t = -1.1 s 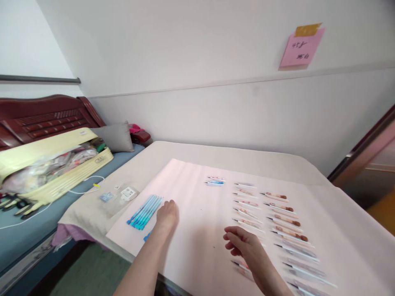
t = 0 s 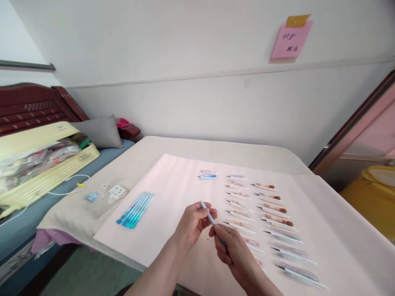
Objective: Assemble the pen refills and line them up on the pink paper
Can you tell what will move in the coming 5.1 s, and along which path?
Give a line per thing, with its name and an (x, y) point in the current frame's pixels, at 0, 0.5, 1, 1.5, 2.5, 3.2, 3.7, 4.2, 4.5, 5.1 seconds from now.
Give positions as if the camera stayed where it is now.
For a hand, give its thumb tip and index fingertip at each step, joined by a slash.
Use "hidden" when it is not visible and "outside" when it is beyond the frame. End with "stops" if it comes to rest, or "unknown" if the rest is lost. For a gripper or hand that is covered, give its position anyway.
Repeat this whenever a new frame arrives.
blue gel pen: (214, 224) (214, 219) (215, 220) (214, 218) (215, 216) (220, 225) (227, 236) (230, 239) (227, 236) (216, 219)
left hand: (209, 208)/(210, 206) (210, 206)/(210, 207) (211, 208)/(210, 207) (210, 208)/(209, 202) (198, 200)/(196, 202) (217, 216)/(214, 218) (226, 232)/(226, 228) (231, 239)/(233, 234) (228, 232)/(228, 229) (218, 217)/(214, 218)
right hand: (215, 223)/(212, 236) (215, 224)/(218, 237) (216, 225)/(225, 238) (216, 225)/(225, 238) (229, 223)/(228, 224) (224, 224)/(224, 229) (225, 219)/(225, 230) (223, 223)/(221, 230) (225, 219)/(218, 222) (220, 224)/(216, 216)

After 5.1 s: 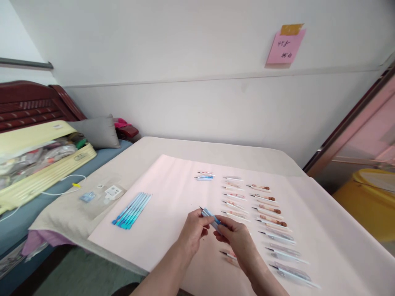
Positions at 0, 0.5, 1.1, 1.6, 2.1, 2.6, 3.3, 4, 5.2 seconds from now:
blue gel pen: (212, 219) (215, 220) (205, 199) (206, 183) stops
turquoise gel pen: (139, 212) (139, 212) (139, 212) (139, 212) (139, 212) (139, 212) (139, 212) (204, 224) (210, 221)
left hand: (214, 217)/(210, 218) (210, 213)/(209, 214) (199, 196)/(197, 196) (199, 176)/(200, 179) (199, 187)/(198, 179) (199, 191)/(195, 186) (165, 209)/(164, 200) (198, 206)/(196, 207) (206, 207)/(206, 209)
right hand: (216, 224)/(212, 217) (220, 223)/(216, 218) (230, 214)/(227, 207) (231, 214)/(227, 211) (230, 215)/(225, 213) (230, 215)/(225, 213) (214, 228)/(211, 226) (211, 225)/(204, 231) (210, 225)/(214, 239)

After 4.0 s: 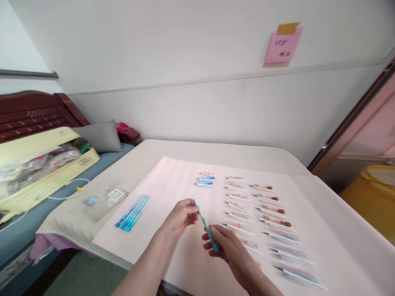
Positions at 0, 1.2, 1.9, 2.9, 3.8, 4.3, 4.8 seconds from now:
turquoise gel pen: (206, 225) (211, 222) (210, 221) (210, 221) (211, 227) (221, 237) (216, 231)
left hand: (200, 208)/(198, 208) (207, 208)/(207, 211) (205, 208)/(206, 207) (201, 206)/(200, 209) (212, 218)/(209, 219) (222, 230)/(221, 227) (218, 225)/(219, 223)
right hand: (212, 227)/(206, 232) (212, 226)/(216, 241) (212, 227)/(217, 242) (216, 226)/(216, 231) (218, 225)/(219, 234) (220, 223)/(217, 232) unknown

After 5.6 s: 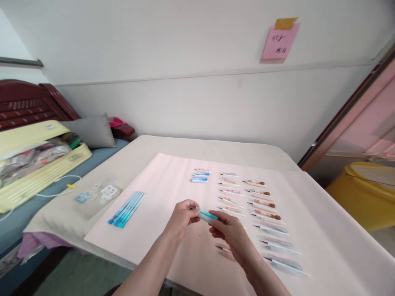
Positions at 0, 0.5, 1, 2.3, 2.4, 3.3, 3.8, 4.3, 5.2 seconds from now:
turquoise gel pen: (207, 216) (201, 190) (202, 185) stops
turquoise gel pen: (132, 210) (132, 210) (132, 210) (132, 210) (133, 222) (199, 214) (202, 215) (202, 216) (199, 214)
left hand: (201, 209)/(199, 207) (195, 188)/(193, 187) (198, 183)/(196, 182) (163, 205)/(161, 198) (157, 202)/(157, 197) (198, 203)/(198, 203) (197, 203)/(196, 205) (196, 201)/(197, 203) (185, 195)/(186, 198)
right hand: (211, 218)/(208, 211) (233, 206)/(229, 203) (237, 204)/(233, 202) (227, 211)/(222, 211) (226, 212)/(221, 211) (202, 222)/(204, 234) (205, 222)/(208, 234) (205, 223)/(209, 235) (205, 223)/(215, 235)

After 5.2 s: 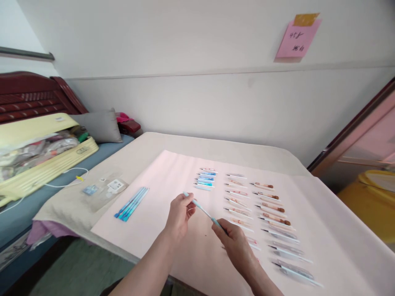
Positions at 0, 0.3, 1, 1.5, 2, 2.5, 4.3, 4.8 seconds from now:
turquoise gel pen: (207, 214) (222, 217) (241, 212) (214, 220) (224, 230) (221, 227) (205, 191) (203, 193)
left hand: (193, 194)/(193, 197) (187, 192)/(186, 195) (196, 198)/(195, 200) (212, 212)/(210, 213) (227, 227)/(227, 223) (224, 224)/(223, 220) (199, 194)/(196, 190) (177, 196)/(175, 189)
right hand: (214, 224)/(224, 237) (219, 218)/(224, 231) (234, 218)/(235, 218) (222, 217)/(220, 222) (222, 220)/(217, 222) (221, 219)/(217, 214) (241, 211)/(234, 206) (234, 213)/(228, 213)

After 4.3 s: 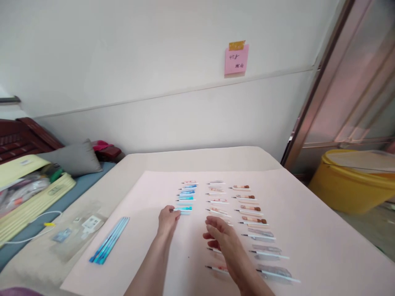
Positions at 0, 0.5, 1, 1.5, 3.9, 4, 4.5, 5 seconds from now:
turquoise gel pen: (114, 242) (114, 242) (109, 254) (170, 231) hidden hidden (183, 223) (181, 225)
left hand: (179, 212)/(176, 209) (158, 221)/(155, 213) (135, 229)/(134, 223) (170, 218)/(169, 218) unknown
right hand: (209, 224)/(206, 220) (204, 229)/(202, 228) (202, 230)/(201, 230) (194, 237)/(192, 237) unknown

